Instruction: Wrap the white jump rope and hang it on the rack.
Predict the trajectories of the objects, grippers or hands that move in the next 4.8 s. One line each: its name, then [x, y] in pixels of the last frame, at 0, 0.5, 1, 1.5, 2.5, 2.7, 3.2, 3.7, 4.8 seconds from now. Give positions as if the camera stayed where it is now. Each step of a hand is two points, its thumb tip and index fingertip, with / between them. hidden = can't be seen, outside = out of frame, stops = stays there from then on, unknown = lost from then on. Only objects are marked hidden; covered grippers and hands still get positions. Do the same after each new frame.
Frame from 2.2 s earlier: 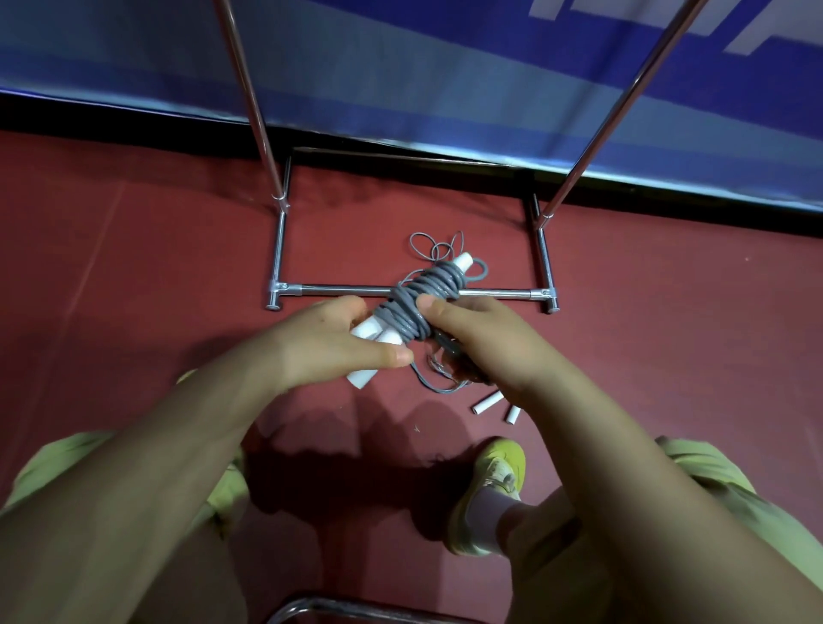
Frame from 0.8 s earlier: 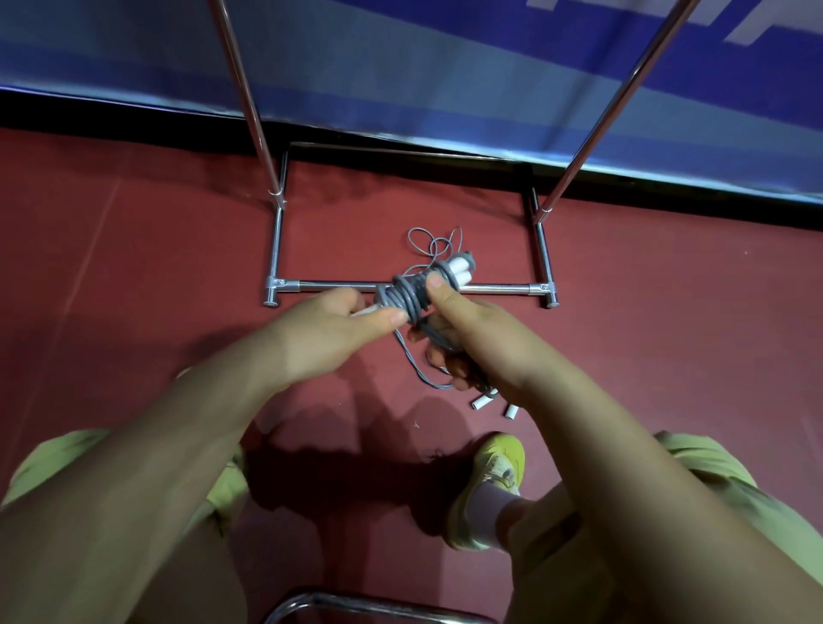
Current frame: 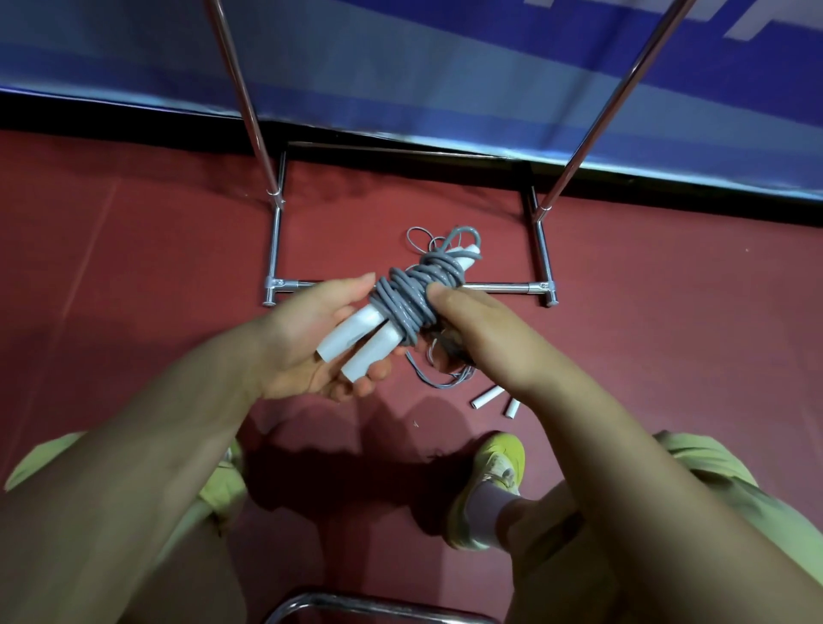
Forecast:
white-handled jump rope with gray cord: [406, 301] [405, 297] [409, 298] [393, 312] [371, 308] [374, 310] [396, 322] [399, 331] [409, 337]
left hand: [382, 275]/[403, 360] [376, 279]/[392, 342] [408, 319]/[394, 305] [413, 343]/[410, 286] [407, 331]/[394, 290] [412, 345]/[395, 298] [405, 302]/[410, 290] [415, 348]/[421, 260] [406, 360]/[415, 298]
right hand: [418, 285]/[419, 332] [423, 293]/[447, 352] [423, 278]/[418, 328] [407, 298]/[426, 350] [472, 273]/[436, 287] [446, 298]/[418, 310] [453, 272]/[433, 274] [446, 277]/[444, 269] [465, 289]/[424, 286]

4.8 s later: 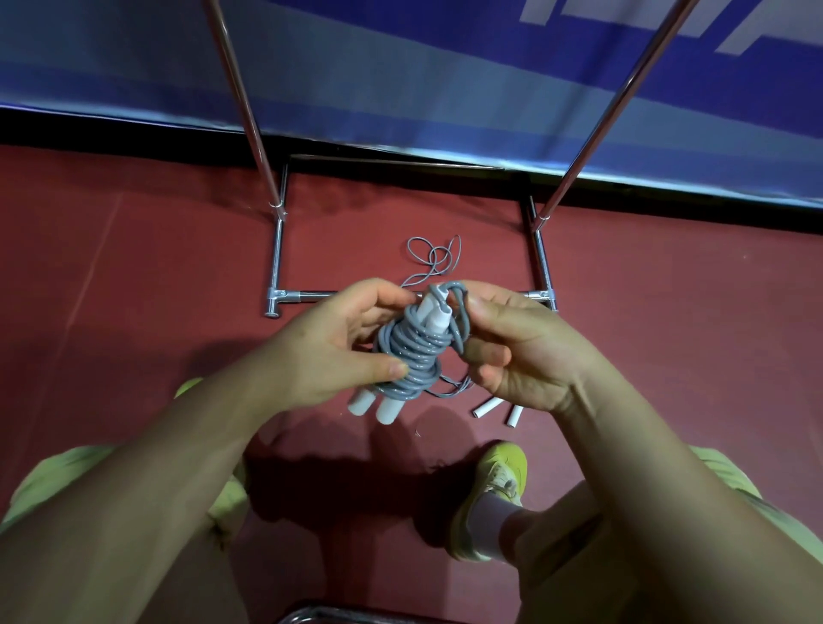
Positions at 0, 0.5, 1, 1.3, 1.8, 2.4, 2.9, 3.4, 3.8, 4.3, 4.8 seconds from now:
white-handled jump rope with gray cord: [410, 350] [413, 359] [412, 376] [427, 315] outside hidden hidden outside hidden hidden hidden
white-handled jump rope with gray cord: [489, 405] [489, 405] [489, 405] [489, 405] [489, 405] [489, 405] [489, 405] [489, 405] [489, 405] [489, 405] [486, 351]
left hand: [408, 373]/[416, 312] [415, 374]/[422, 319] [451, 355]/[455, 322] [459, 283]/[458, 255] outside unknown
right hand: [465, 304]/[425, 301] [447, 284]/[445, 308] [465, 261]/[486, 285] [505, 194]/[448, 233] unknown

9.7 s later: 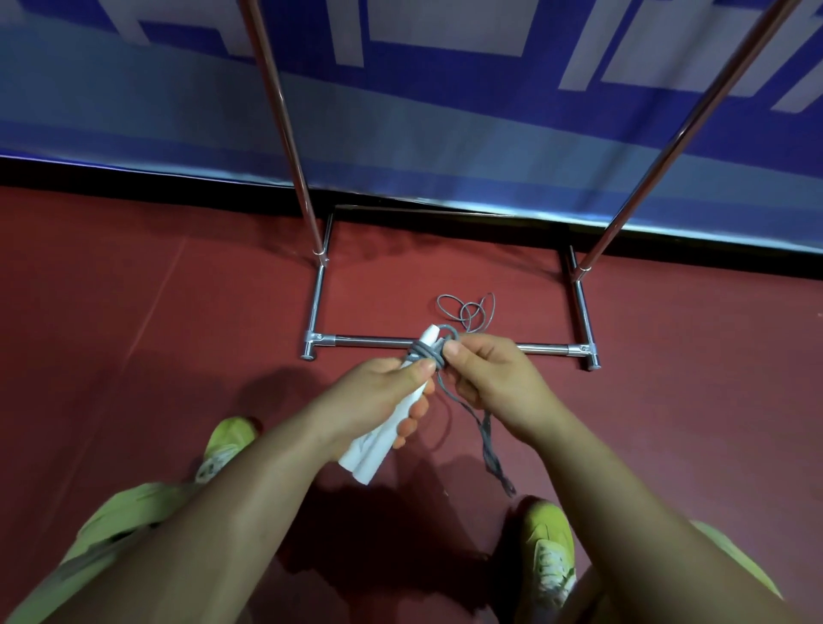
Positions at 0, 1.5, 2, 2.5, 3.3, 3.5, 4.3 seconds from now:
white-handled jump rope with gray cord: [401, 399] [444, 454] [405, 377] [406, 365] [439, 379] [439, 388] [442, 371]
left hand: [436, 359]/[434, 388] [470, 455]/[477, 454] [428, 356]/[434, 372] [426, 359]/[420, 390] [429, 353]/[460, 423] [435, 357]/[450, 423] [444, 386]/[425, 383]
right hand: [440, 341]/[454, 372] [467, 386]/[476, 401] [436, 328]/[437, 369] [445, 337]/[439, 364] [482, 348]/[463, 365] [479, 357]/[460, 396] [454, 345]/[456, 384]

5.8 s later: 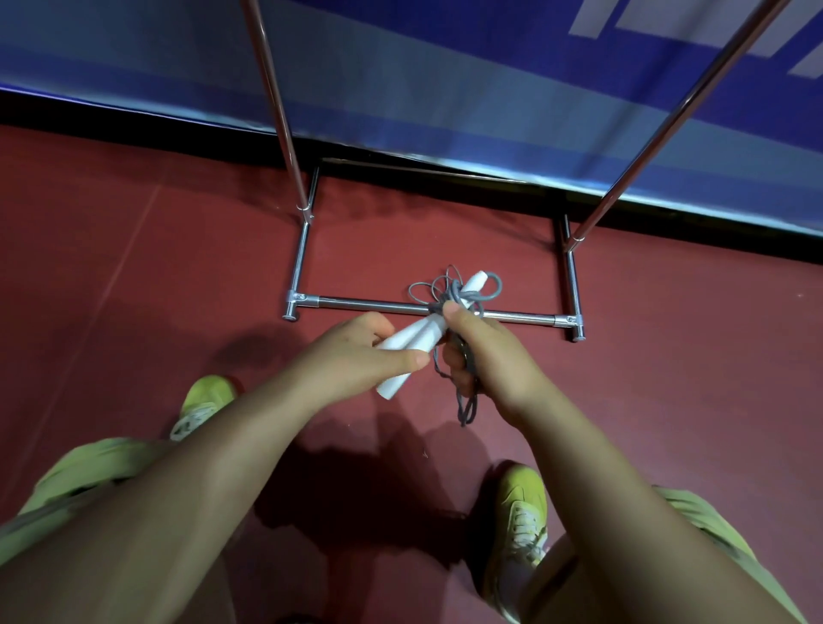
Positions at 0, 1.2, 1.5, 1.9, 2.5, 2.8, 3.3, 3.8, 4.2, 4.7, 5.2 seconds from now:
white-handled jump rope with gray cord: [430, 329] [422, 318] [426, 332] [436, 328] [433, 331] [426, 328] [437, 329] [448, 314] [437, 326] stops
left hand: [429, 353]/[401, 351] [404, 326]/[402, 356] [424, 356]/[401, 341] [443, 327]/[439, 359] [413, 313]/[425, 381] [401, 327]/[416, 372] [436, 364]/[415, 352] [411, 298]/[480, 357] [431, 343]/[437, 364] [423, 353]/[412, 364] [415, 328]/[438, 367]
right hand: [443, 301]/[444, 339] [453, 300]/[442, 355] [448, 299]/[436, 348] [455, 295]/[434, 332] [460, 297]/[462, 348] [457, 302]/[452, 351] [449, 298]/[440, 338] [466, 283]/[434, 326] [455, 305]/[438, 347] [456, 301]/[445, 361] [458, 295]/[452, 351]

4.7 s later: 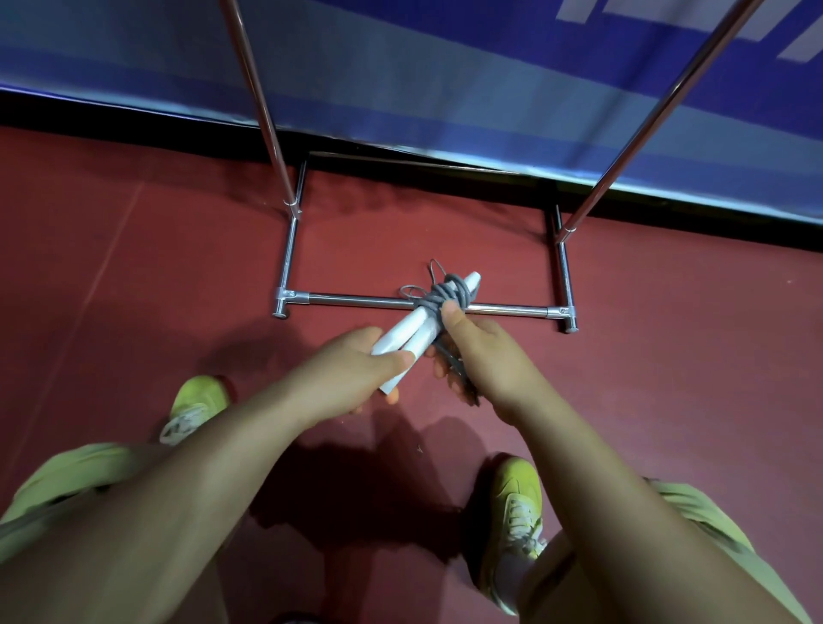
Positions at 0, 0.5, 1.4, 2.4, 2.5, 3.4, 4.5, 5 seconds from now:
white-handled jump rope with gray cord: [426, 324] [429, 321] [442, 314] [425, 309] [426, 317] [423, 312] [431, 312] [415, 314]
left hand: [411, 350]/[401, 361] [401, 324]/[427, 364] [394, 298]/[445, 382] [411, 318]/[388, 354] [411, 327]/[385, 356] [407, 322]/[423, 374] [394, 299]/[447, 377] [390, 306]/[417, 353]
right hand: [444, 295]/[433, 357] [445, 289]/[440, 347] [462, 293]/[448, 326] [443, 297]/[432, 354] [439, 297]/[430, 352] [447, 295]/[443, 345] [447, 311]/[432, 274] [434, 319]/[431, 302]

